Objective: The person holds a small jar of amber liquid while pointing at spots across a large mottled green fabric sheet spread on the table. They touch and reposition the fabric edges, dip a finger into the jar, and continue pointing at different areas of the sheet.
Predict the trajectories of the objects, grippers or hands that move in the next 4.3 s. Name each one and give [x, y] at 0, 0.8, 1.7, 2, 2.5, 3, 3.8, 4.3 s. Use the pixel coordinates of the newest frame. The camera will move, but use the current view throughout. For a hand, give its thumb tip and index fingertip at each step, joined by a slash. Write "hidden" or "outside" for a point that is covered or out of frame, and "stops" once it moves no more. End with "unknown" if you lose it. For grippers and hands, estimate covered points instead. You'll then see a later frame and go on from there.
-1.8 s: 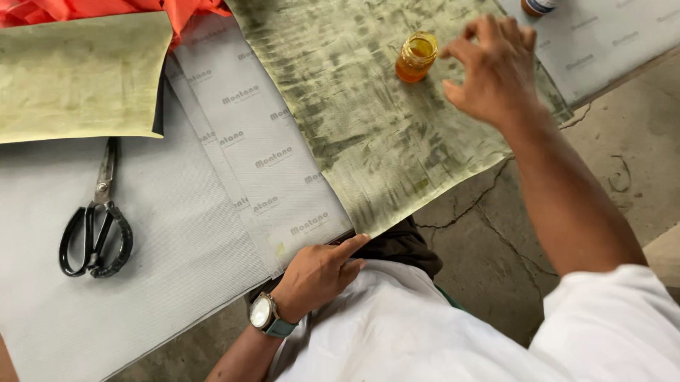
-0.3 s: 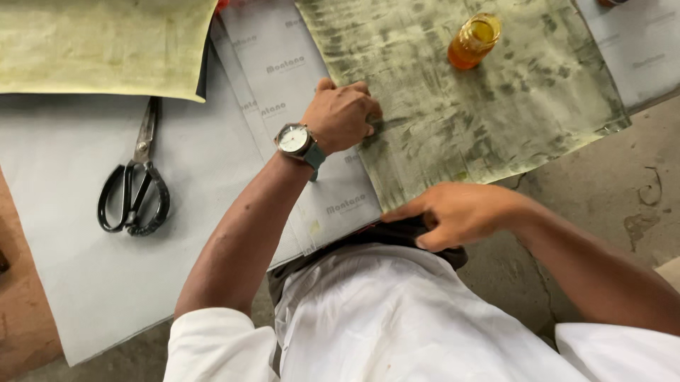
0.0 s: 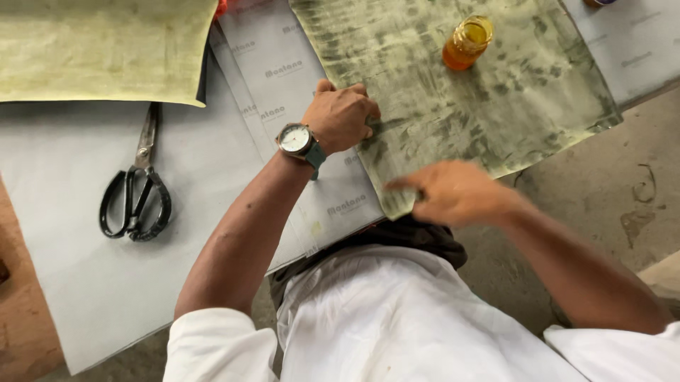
left hand: [367, 135]/[375, 119] [366, 135]/[374, 121] [367, 136]/[366, 124] [366, 142]/[370, 120] [368, 146]/[371, 120] [369, 142]/[373, 119] [359, 131]/[372, 115] [353, 124]/[373, 119]
right hand: [431, 199]/[389, 166] [498, 88]/[465, 76] [507, 109]/[481, 78] [437, 266]/[398, 199] [415, 252]/[382, 189] [425, 209]/[392, 156] [433, 227]/[392, 183] [443, 277]/[409, 198]

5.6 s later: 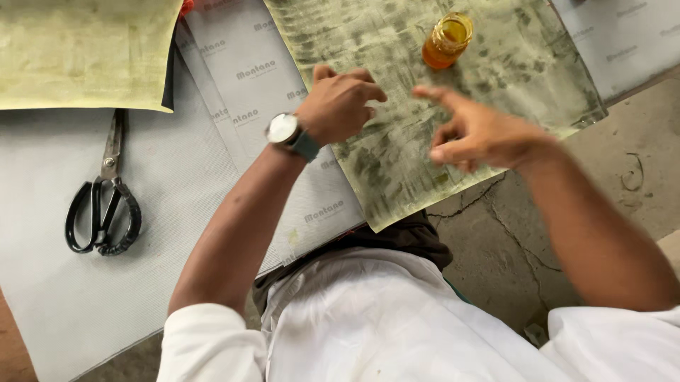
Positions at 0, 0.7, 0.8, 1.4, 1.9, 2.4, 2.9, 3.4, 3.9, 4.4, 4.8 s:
left hand: [372, 113]/[387, 100] [381, 124]/[391, 105] [379, 123]/[390, 103] [385, 122]/[391, 102] [371, 154]/[393, 104] [364, 161]/[389, 108] [354, 164]/[386, 111] [395, 137]/[388, 98] [396, 103]/[399, 93] [393, 121]/[401, 100] [390, 122]/[401, 101]
right hand: [431, 166]/[415, 92] [432, 251]/[393, 176] [429, 268]/[383, 192] [449, 269]/[419, 199] [482, 231]/[472, 200] [499, 167]/[452, 136] [497, 146]/[480, 129] [486, 50]/[436, 44] [493, 127]/[467, 73] [476, 218]/[436, 152] [471, 203]/[441, 137]

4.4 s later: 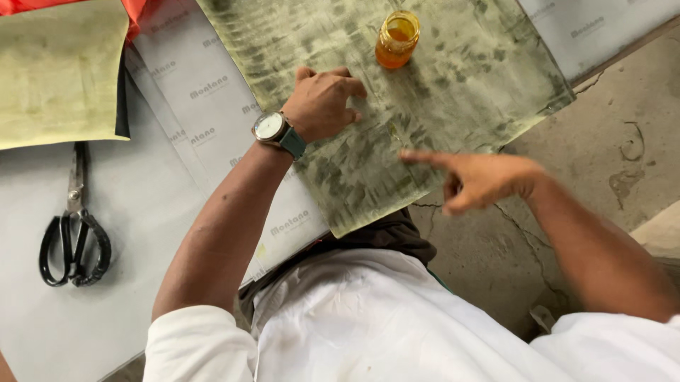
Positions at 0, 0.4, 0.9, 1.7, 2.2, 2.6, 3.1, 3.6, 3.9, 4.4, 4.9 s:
left hand: [357, 119]/[363, 97] [354, 121]/[364, 98] [355, 115]/[367, 94] [348, 118]/[371, 87] [341, 125]/[365, 97] [350, 92]/[353, 63] [363, 43]/[360, 19] [347, 69]/[346, 23] [344, 79]/[342, 28] stops
right hand: [444, 213]/[402, 148] [439, 197]/[406, 131] [432, 199]/[392, 146] [398, 207]/[367, 163] [448, 149]/[419, 137] [516, 65]/[483, 28] [448, 41]/[397, 42] [604, 101]/[607, 6] [545, 165]/[528, 113] [507, 157]/[505, 93] [506, 165]/[489, 103]

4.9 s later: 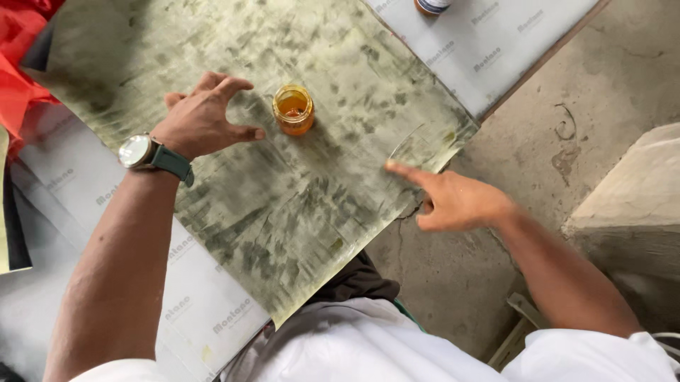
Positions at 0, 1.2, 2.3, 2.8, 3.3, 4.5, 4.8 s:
right hand: [435, 202]/[409, 143] [479, 139]/[442, 123] [442, 225]/[422, 207] [345, 102]/[301, 105] [388, 146]/[352, 126] [393, 192]/[361, 166] [391, 168]/[357, 168]

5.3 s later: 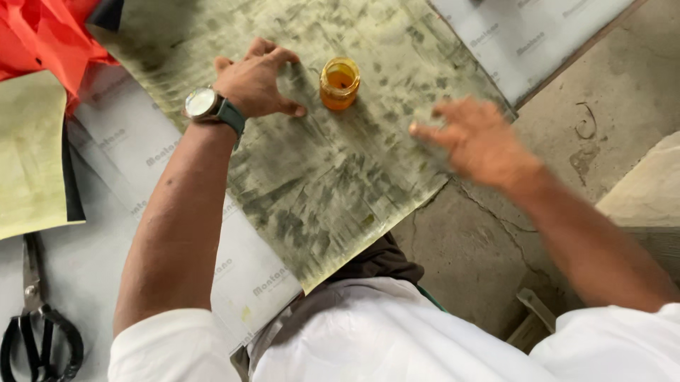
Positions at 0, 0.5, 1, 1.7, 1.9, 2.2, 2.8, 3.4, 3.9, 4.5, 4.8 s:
right hand: [459, 139]/[424, 129] [476, 165]/[423, 156] [448, 117]/[442, 104] [417, 119]/[386, 129] [445, 126]/[404, 129] [443, 119]/[416, 134] [464, 126]/[431, 132] [460, 156]/[431, 159] [449, 192]/[409, 181] [414, 156]/[386, 138] [420, 166]/[392, 155]

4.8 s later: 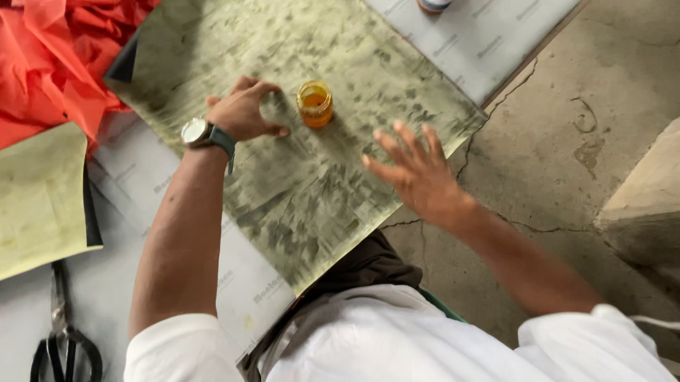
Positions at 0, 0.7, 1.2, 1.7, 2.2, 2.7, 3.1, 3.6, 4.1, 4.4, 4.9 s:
right hand: [403, 172]/[375, 164] [359, 109]/[325, 100] [379, 111]/[349, 115] [460, 182]/[440, 139] [468, 132]/[446, 117] [464, 103]/[444, 100] [467, 114]/[459, 124] [439, 110]/[428, 103] [432, 80]/[427, 60] [340, 114]/[330, 104] [438, 83]/[403, 79]

